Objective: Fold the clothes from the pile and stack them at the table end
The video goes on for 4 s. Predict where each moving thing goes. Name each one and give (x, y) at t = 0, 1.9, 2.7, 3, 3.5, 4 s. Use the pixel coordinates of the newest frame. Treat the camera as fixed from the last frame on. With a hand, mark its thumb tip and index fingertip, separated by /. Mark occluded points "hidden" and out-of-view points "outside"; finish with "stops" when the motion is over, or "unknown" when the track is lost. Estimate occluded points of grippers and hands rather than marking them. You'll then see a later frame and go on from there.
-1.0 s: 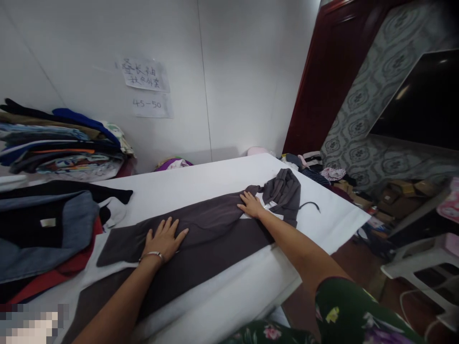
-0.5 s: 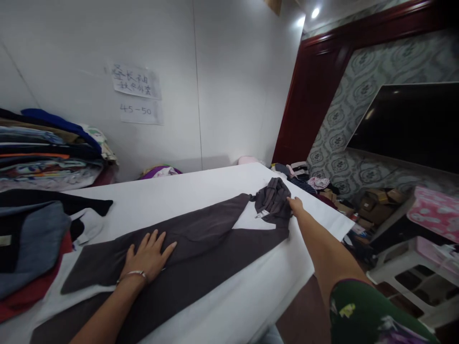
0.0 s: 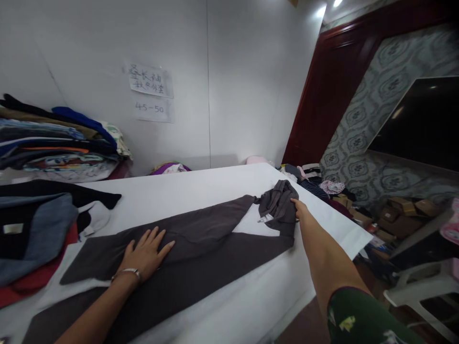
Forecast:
gray and white hoodie: (197, 248) (181, 259) (185, 259) (178, 265) (186, 268) (181, 267)
left hand: (164, 249)/(170, 238) (188, 221)/(188, 220) (201, 230)/(198, 220) (199, 226)/(198, 224) (205, 210)/(208, 207) (195, 244)/(193, 234)
right hand: (290, 194)/(286, 195) (244, 266)/(238, 250) (286, 253)/(284, 238) (298, 243)/(298, 240) (227, 261)/(226, 242) (234, 261)/(225, 259)

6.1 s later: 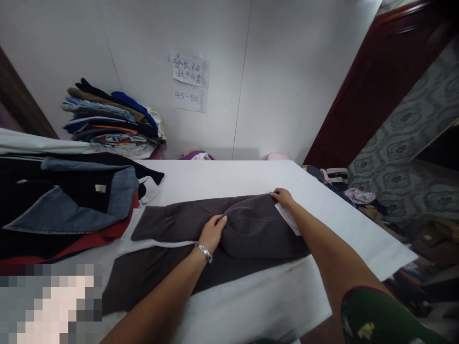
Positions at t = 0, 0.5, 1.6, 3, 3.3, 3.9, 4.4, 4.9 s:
gray and white hoodie: (222, 237) (221, 239) (217, 237) (221, 239) (221, 239) (231, 240) (233, 240) (235, 243)
left hand: (229, 217)/(227, 217) (224, 222)/(225, 218) (217, 217)/(218, 210) (215, 223)/(217, 219) stops
right hand: (271, 193)/(271, 194) (279, 187)/(283, 184) (315, 246)/(309, 236) (273, 196)/(275, 186) (274, 192)/(272, 187) (270, 192)/(271, 186) (260, 203)/(259, 198) (249, 219)/(248, 208)

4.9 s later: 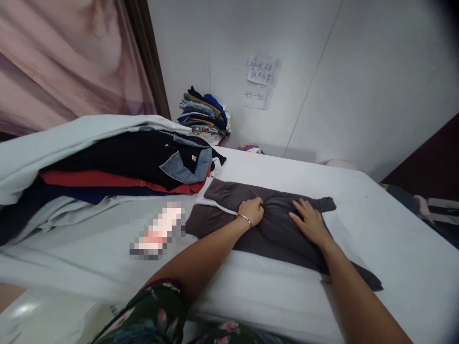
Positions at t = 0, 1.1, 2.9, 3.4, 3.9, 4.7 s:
gray and white hoodie: (273, 229) (273, 230) (309, 234) (315, 232) (312, 236) (305, 236)
left hand: (260, 207)/(263, 204) (215, 188)/(200, 187) (337, 201)/(330, 193) (315, 220)/(311, 199) (329, 243)/(321, 219) (327, 231)/(317, 217)
right hand: (292, 214)/(292, 204) (277, 225)/(275, 208) unknown

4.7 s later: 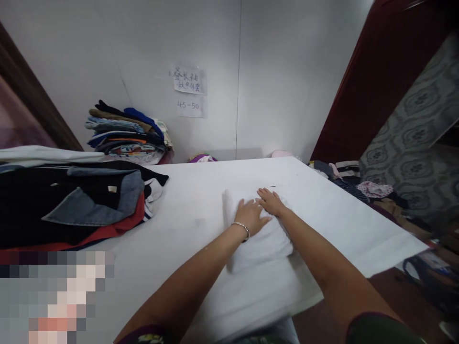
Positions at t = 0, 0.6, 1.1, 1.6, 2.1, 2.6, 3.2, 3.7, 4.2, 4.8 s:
gray and white hoodie: (258, 227) (259, 228) (261, 227) (239, 227) (241, 230) (244, 228) (243, 227) (242, 227) (237, 230) (234, 230)
left hand: (270, 216)/(263, 207) (255, 209)/(249, 204) (237, 207)/(225, 206) (220, 208)/(206, 200) (232, 222)/(224, 205) (232, 224)/(224, 207) unknown
right hand: (257, 199)/(256, 192) (266, 211)/(267, 201) (284, 215)/(289, 207) (263, 221)/(269, 209) (247, 214)/(251, 199) (245, 200)/(247, 192) unknown

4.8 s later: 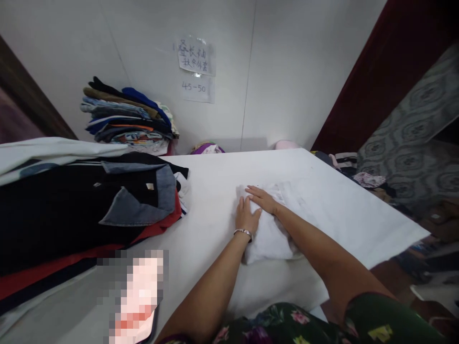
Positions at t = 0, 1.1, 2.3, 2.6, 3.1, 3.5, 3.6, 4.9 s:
gray and white hoodie: (270, 223) (276, 219) (291, 210) (289, 210) (281, 211) (280, 211) (280, 211) (287, 204)
left hand: (259, 210)/(247, 198) (261, 207)/(243, 195) (282, 198)/(272, 187) (281, 199)/(272, 188) (282, 198)/(272, 189) (278, 187)/(267, 182) (277, 187)/(266, 183) (278, 197)/(266, 188)
right hand: (249, 196)/(245, 190) (303, 213)/(298, 203) (305, 229)/(302, 214) (295, 206)/(292, 193) (282, 187)/(282, 180) (282, 187)/(282, 180) (282, 187)/(282, 180) (318, 206)/(315, 200)

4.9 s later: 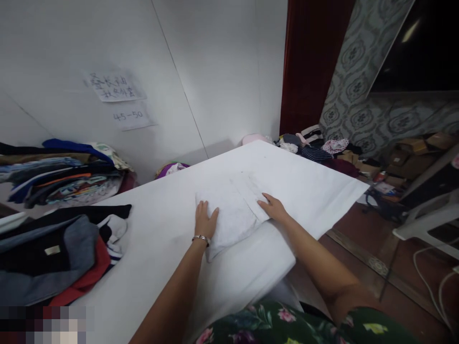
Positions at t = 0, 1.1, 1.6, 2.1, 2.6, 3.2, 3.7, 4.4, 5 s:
gray and white hoodie: (229, 210) (234, 211) (234, 211) (230, 215) (233, 217) (232, 219) (233, 218) stops
left hand: (216, 208)/(207, 201) (224, 235)/(204, 224) (224, 244)/(218, 247) (217, 210)/(209, 200) (227, 208)/(219, 199) (218, 189)/(214, 189) (209, 194)/(208, 194) (222, 206)/(212, 199) (219, 230)/(208, 225)
right hand: (259, 201)/(261, 194) (263, 205)/(263, 196) (264, 205)/(263, 197) (250, 204)/(247, 194) (223, 196)/(222, 185) (231, 187)/(234, 178) (231, 187)/(234, 178) (238, 203)/(239, 193) (255, 205)/(255, 197)

